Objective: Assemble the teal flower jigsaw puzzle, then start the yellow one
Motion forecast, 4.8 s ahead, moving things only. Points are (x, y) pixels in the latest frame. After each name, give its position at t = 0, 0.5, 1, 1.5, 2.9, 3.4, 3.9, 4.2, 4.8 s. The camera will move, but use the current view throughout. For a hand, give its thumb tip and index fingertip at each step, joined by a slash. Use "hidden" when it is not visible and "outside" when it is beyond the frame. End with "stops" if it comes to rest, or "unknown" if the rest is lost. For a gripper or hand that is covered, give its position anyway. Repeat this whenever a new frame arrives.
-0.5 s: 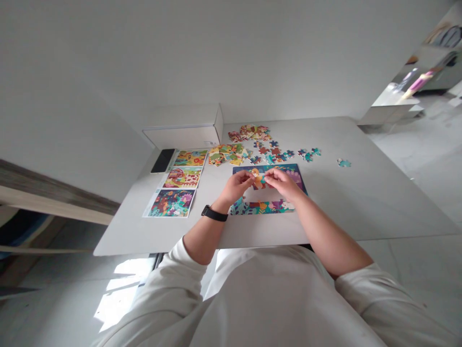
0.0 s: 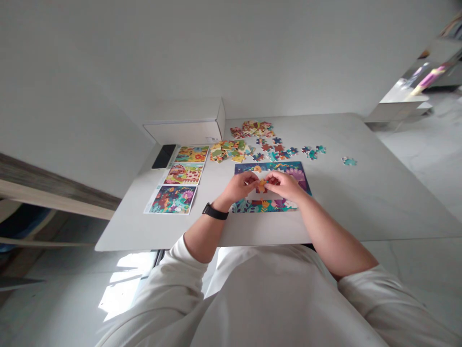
left hand: (262, 183)/(258, 185) (259, 190)/(258, 188) (256, 191)/(258, 191) (256, 192)/(258, 191) (259, 196)/(257, 193) (254, 183)/(255, 179) (242, 165)/(241, 162) (247, 168)/(246, 166) (249, 169)/(248, 167)
right hand: (264, 186)/(266, 184) (264, 192)/(265, 189) (264, 194)/(263, 191) (265, 194)/(263, 191) (263, 198)/(263, 192) (268, 188)/(267, 184) (286, 169)/(282, 165) (266, 187)/(262, 186) (273, 178)/(269, 176)

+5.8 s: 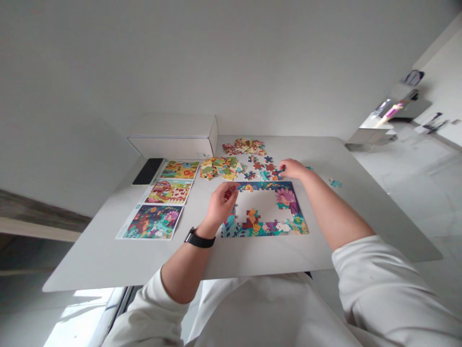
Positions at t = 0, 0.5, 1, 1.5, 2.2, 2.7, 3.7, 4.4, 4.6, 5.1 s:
blue puzzle piece with brown patch: (280, 173) (263, 182) (252, 196) (252, 198) (253, 204) stops
left hand: (237, 191)/(239, 187) (245, 193)/(243, 190) (249, 198)/(245, 192) (244, 197)/(244, 191) (245, 205)/(249, 198) (245, 207)/(249, 200) (248, 212)/(250, 213) (235, 198)/(240, 189) (238, 201)/(242, 191) (241, 203)/(245, 193)
right hand: (279, 176)/(279, 172) (265, 185)/(269, 184) (256, 196)/(259, 194) (256, 195)/(257, 195) (256, 203)/(254, 200) (256, 204)/(254, 199) (257, 207)/(254, 201) (258, 204)/(256, 199) (257, 207)/(255, 202) (257, 208)/(254, 203)

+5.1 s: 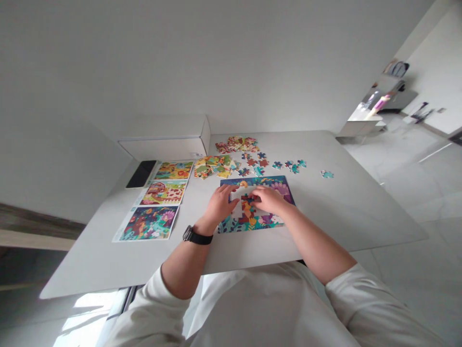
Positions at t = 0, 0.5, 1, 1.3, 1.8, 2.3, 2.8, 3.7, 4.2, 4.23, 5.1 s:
dark blue patterned puzzle piece: (244, 172) (244, 172) (244, 172) (245, 171) (247, 168) (260, 176) (245, 186) (224, 181) (229, 182) (228, 183) (232, 187)
left hand: (236, 200)/(239, 189) (234, 196)/(235, 187) (230, 194)/(229, 182) (230, 193)/(229, 180) (230, 193)/(228, 177) (227, 191)/(229, 177) (243, 191)/(236, 185) (219, 182)/(215, 179) (223, 185)/(219, 184) (223, 185)/(219, 184) (216, 187)/(219, 182)
right hand: (252, 203)/(249, 198) (259, 189)/(257, 188) (253, 172)/(249, 169) (250, 174)/(243, 169) (247, 171)/(252, 168) (262, 176)/(268, 174) (251, 190)/(255, 187) (254, 184)/(255, 181) (254, 185)/(254, 182) (255, 184)/(254, 181) (239, 191)/(235, 187)

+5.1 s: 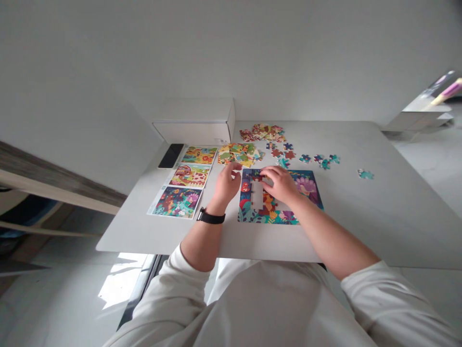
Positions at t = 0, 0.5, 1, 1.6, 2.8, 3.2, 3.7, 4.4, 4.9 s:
left hand: (239, 175)/(242, 169) (237, 185)/(247, 180) (242, 188)/(252, 182) (244, 188)/(253, 183) (266, 207)/(268, 186) (265, 210)/(267, 185) (263, 191)/(264, 176) (254, 171)/(255, 171) (246, 168)/(250, 171)
right hand: (262, 181)/(258, 177) (262, 185)/(258, 182) (261, 186)/(257, 182) (263, 185)/(258, 184) (303, 182)/(299, 176) (300, 200)/(296, 187) (305, 181)/(300, 176) (307, 162)/(303, 159) (291, 150)/(288, 147)

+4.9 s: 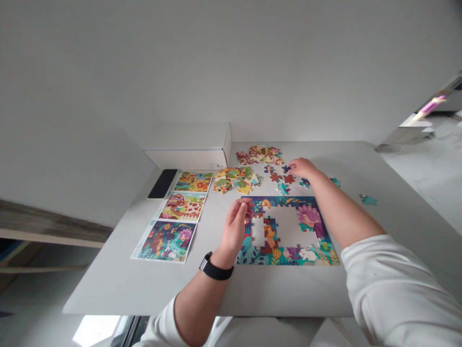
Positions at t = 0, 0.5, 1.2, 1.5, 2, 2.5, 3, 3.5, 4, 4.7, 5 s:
navy blue puzzle piece: (287, 169) (297, 167) (279, 202) (275, 203) (273, 205) (274, 204) (270, 212) stops
left hand: (245, 202)/(250, 203) (249, 204)/(252, 202) (277, 206)/(270, 199) (275, 207)/(265, 199) (270, 209)/(262, 199) (261, 203)/(258, 195) (256, 212)/(259, 207) (261, 216)/(263, 211) (262, 218)/(264, 214) (264, 222)/(270, 219) (263, 223)/(270, 220)
right hand: (290, 173)/(287, 169) (298, 169)/(299, 166) (281, 204)/(284, 199) (278, 205)/(280, 203) (279, 209)/(278, 199) (281, 208)/(277, 203) (277, 214)/(272, 210) (274, 214)/(269, 211) (274, 215)/(269, 213) (274, 217)/(268, 216) (274, 218)/(268, 218)

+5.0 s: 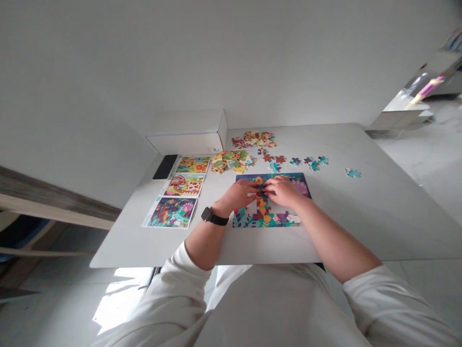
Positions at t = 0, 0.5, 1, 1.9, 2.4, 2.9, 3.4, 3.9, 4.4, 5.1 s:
blue puzzle piece with orange spots: (263, 151) (263, 151) (263, 151) (263, 151) (263, 151) (263, 151) (261, 150) (276, 151) (268, 178) (264, 176)
left hand: (256, 196)/(261, 194) (256, 198)/(260, 195) (247, 193)/(248, 177) (243, 214)/(249, 183) (244, 184)/(245, 175) (231, 169)/(234, 168) (233, 169)/(236, 169) (239, 171)/(240, 169) (266, 183)/(260, 184) (261, 179)/(255, 185)
right hand: (265, 193)/(260, 193) (266, 193)/(261, 194) (288, 185)/(284, 176) (304, 211)/(293, 185) (298, 190)/(294, 176) (271, 155)/(269, 152) (263, 155)/(264, 152) (273, 152)/(281, 151) (271, 175)/(277, 175) (272, 175)/(273, 172)

